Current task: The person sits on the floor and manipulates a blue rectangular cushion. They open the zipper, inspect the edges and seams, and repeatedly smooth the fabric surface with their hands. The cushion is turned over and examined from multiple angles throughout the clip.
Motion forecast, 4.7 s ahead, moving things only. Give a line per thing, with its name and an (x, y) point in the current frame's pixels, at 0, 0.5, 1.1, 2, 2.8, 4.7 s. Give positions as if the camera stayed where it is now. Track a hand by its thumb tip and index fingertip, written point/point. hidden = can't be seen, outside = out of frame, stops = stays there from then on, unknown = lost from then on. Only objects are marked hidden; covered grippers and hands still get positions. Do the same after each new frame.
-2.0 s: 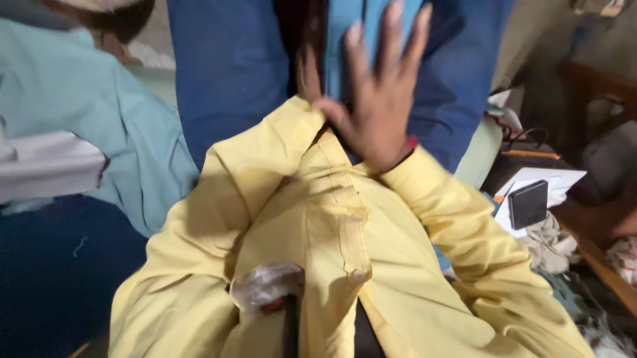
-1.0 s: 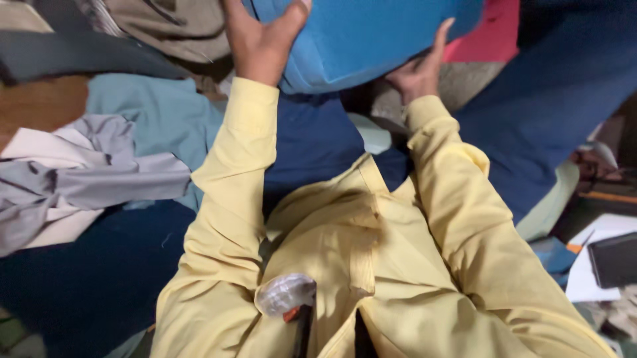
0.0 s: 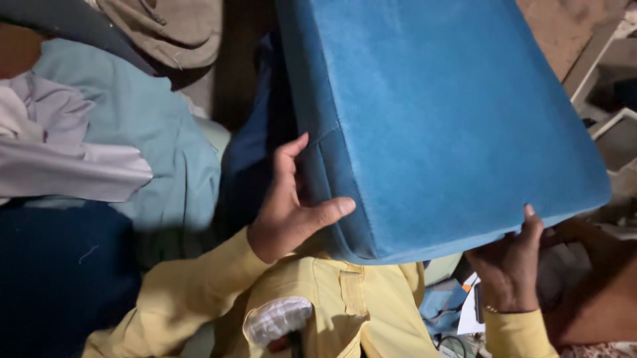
blue rectangular cushion: (438, 109) (427, 94) (427, 91) (444, 65) (421, 55) (426, 64)
left hand: (346, 198)/(314, 128) (301, 110)/(291, 76) (325, 128)/(313, 94) (332, 82)/(304, 61) (314, 70)/(301, 55) (326, 104)/(321, 88)
right hand: (529, 204)/(502, 187) (519, 189)/(497, 180) (556, 181)/(514, 165) (565, 116)/(549, 110) (473, 36)/(475, 30) (572, 58)/(538, 55)

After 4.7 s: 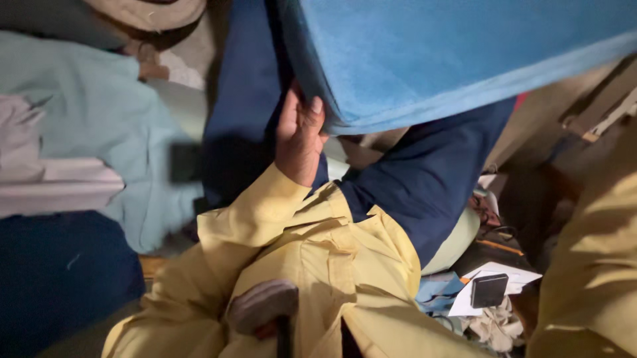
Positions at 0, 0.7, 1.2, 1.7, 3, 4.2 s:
blue rectangular cushion: (458, 35) (581, 95) (600, 55) (455, 113) (450, 42) (610, 57)
left hand: (315, 102)/(314, 72) (343, 270)/(325, 212) (439, 227)/(435, 208) (428, 199)/(425, 191) (389, 161)/outside (472, 148)/(499, 82)
right hand: outside/(633, 13) outside outside unknown

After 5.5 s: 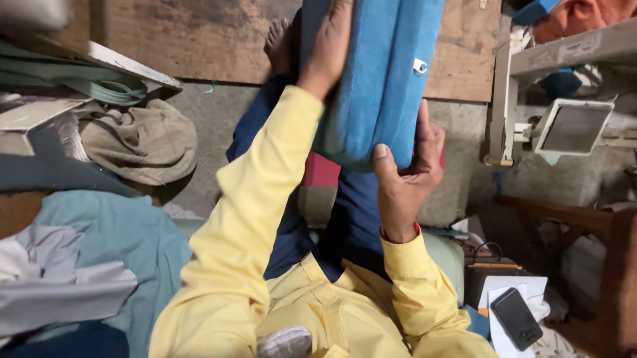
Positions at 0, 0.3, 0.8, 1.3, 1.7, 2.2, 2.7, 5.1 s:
blue rectangular cushion: (378, 60) (383, 74) (380, 87) (416, 78) (367, 108) (354, 144) (337, 87) (267, 132)
left hand: (355, 1)/outside (368, 89)/(351, 35) (349, 178)/(334, 111) outside (323, 125)/(324, 89) (339, 184)/(337, 143) (299, 78)/(293, 36) (219, 98)/(190, 82)
right hand: (379, 144)/(423, 104) (362, 207)/(395, 175) (490, 38)/outside outside (399, 124)/(373, 97) (402, 155)/(393, 108) (398, 159)/(377, 121) (307, 114)/(305, 111)

